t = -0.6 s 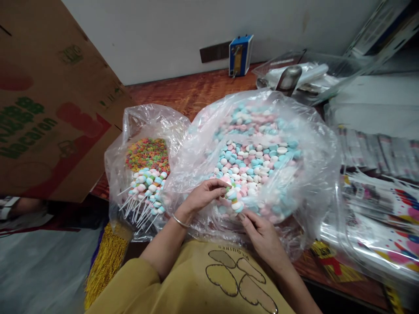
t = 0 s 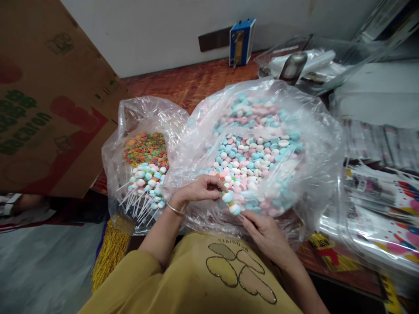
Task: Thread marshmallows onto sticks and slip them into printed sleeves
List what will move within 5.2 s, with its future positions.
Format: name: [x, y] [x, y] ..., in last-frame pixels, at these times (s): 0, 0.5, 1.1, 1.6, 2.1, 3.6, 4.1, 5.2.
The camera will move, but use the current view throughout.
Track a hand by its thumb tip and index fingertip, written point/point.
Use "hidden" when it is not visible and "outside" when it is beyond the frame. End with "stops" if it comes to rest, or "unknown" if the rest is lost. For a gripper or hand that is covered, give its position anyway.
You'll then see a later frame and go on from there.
marshmallow skewer on white stick: [234, 209] [240, 200] [240, 202] [240, 202] [240, 202] [250, 197] [244, 199] [234, 194]
small green gummy candy: [223, 193] [233, 181] [239, 183] [236, 179] [234, 180] [247, 181] [238, 183] hidden
left hand: [225, 198]/[227, 195] [229, 186]/[237, 183] [232, 187]/[241, 185] [230, 190]/[239, 186] [229, 190]/[237, 186] [224, 187]/[226, 186] [224, 186]/[226, 187] [230, 174]/[232, 175]
right hand: [242, 217]/[239, 226] [241, 210]/[243, 223] [239, 209]/[241, 223] [240, 210]/[239, 222] [240, 209]/[240, 222] [251, 205]/[248, 216] [244, 207]/[246, 220] [239, 212]/[234, 205]

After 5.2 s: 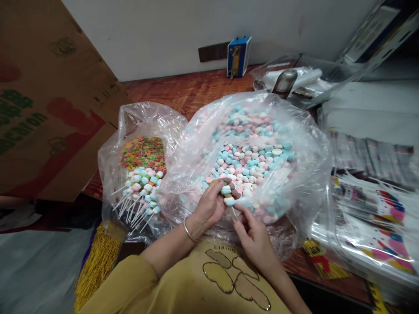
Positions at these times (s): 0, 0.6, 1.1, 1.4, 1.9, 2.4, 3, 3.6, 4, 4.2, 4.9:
marshmallow skewer on white stick: [230, 201] [232, 203] [260, 194] [264, 195] [264, 196] [263, 194] [257, 194] [247, 197] stops
small green gummy candy: hidden hidden [258, 177] [263, 178] [263, 179] [260, 177] [254, 178] [242, 181] stops
pink and white marshmallow: hidden hidden hidden hidden hidden [234, 172] [235, 175] [238, 175] [236, 173] [237, 174] [240, 178]
left hand: [226, 181]/[229, 182] [228, 180]/[231, 191] [235, 170]/[239, 172] [231, 172]/[233, 172] [238, 167]/[240, 167] [234, 172]/[234, 172] [237, 177]/[236, 174] [241, 179]/[237, 172] [240, 180]/[231, 172] [241, 181]/[235, 168] [245, 182]/[243, 176]
right hand: [235, 218]/[230, 212] [232, 219]/[229, 225] [261, 211]/[254, 215] [267, 212]/[259, 215] [267, 213]/[260, 218] [265, 211]/[258, 216] [261, 210]/[253, 211] [253, 213]/[247, 218] [252, 214]/[247, 222] [252, 213]/[248, 223] [249, 211]/[245, 221]

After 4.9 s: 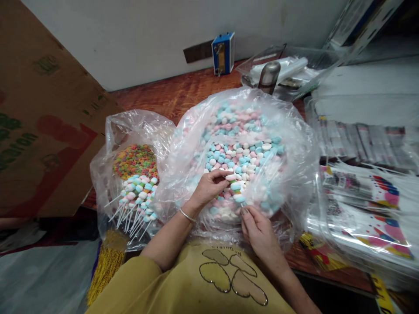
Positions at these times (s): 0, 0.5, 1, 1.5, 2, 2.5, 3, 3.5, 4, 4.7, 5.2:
marshmallow skewer on white stick: [238, 196] [235, 195] [235, 200] [230, 196] [204, 204] [201, 214] [136, 201] hidden hidden hidden hidden
pink and white marshmallow: [231, 177] [229, 177] [229, 180] [224, 177] [197, 187] [193, 194] [139, 195] hidden hidden hidden hidden
left hand: [235, 181]/[234, 175] [230, 170]/[233, 171] [232, 177]/[234, 180] [226, 178]/[232, 180] [186, 185]/[200, 179] [190, 204]/[201, 195] [145, 194]/[142, 189] [154, 198]/[154, 187] [153, 194]/[149, 183] [189, 217]/[191, 211] [161, 207]/[165, 199]
right hand: [241, 210]/[239, 220] [239, 213]/[235, 218] [239, 215]/[234, 222] [234, 209]/[231, 217] [217, 229]/[214, 227] [210, 233]/[209, 230] [211, 232]/[213, 224] [225, 231]/[228, 224] [262, 233]/[260, 229] [231, 247]/[233, 251] [230, 231]/[232, 225]

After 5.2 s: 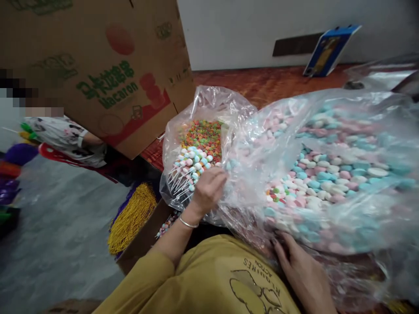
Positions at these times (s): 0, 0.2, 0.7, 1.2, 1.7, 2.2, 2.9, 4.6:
large plastic bag of pastel marshmallows: [318, 173] [318, 173] [318, 173] [318, 173] [318, 173] [318, 173] [318, 173] [310, 179]
small stack of printed clear sleeves: hidden hidden hidden hidden hidden outside outside [324, 162]
left hand: [222, 181]/[229, 175] [182, 160]/[187, 154] [179, 168]/[181, 163] unknown
right hand: [275, 241]/[274, 236] [275, 240]/[274, 235] [274, 238]/[272, 235] outside/[385, 290] outside outside unknown

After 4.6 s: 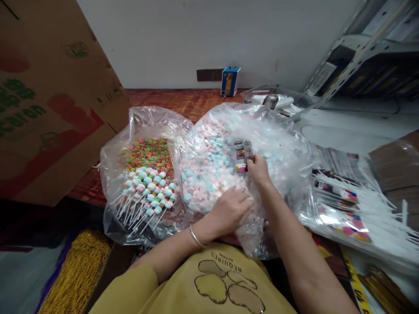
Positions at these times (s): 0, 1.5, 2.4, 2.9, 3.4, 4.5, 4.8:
large plastic bag of pastel marshmallows: [239, 170] [247, 166] stops
small stack of printed clear sleeves: [244, 156] [223, 182] [223, 182] [227, 177] stops
single printed clear sleeve: hidden hidden hidden hidden [225, 190] [196, 214] [196, 216]
right hand: [246, 157]/[244, 159] [231, 171]/[229, 170] [226, 181]/[226, 172] [235, 168]/[230, 169] [229, 182]/[227, 185] [205, 215]/[210, 224] [208, 213]/[215, 225]

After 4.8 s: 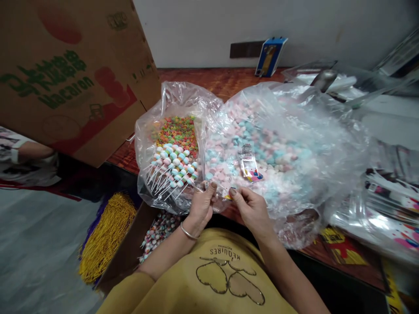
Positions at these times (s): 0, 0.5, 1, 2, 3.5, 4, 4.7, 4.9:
single printed clear sleeve: [218, 192] [211, 190] [203, 189] [156, 180] [189, 176] [190, 176] [203, 172] [210, 173]
marshmallow and gummy skewer: hidden hidden hidden [194, 164] [221, 192] stops
left hand: [217, 182]/[209, 189] [207, 179]/[206, 190] [209, 180]/[206, 187] [153, 170]/[155, 182] [193, 167]/[187, 174] [198, 167]/[195, 173] [210, 163]/[214, 170] [212, 163]/[217, 172]
right hand: [231, 191]/[236, 204] [222, 201]/[219, 196] [217, 201]/[211, 200] [198, 186]/[200, 196] [246, 216]/[239, 210] [244, 213]/[238, 211] [234, 204]/[229, 213] [232, 204]/[229, 212]

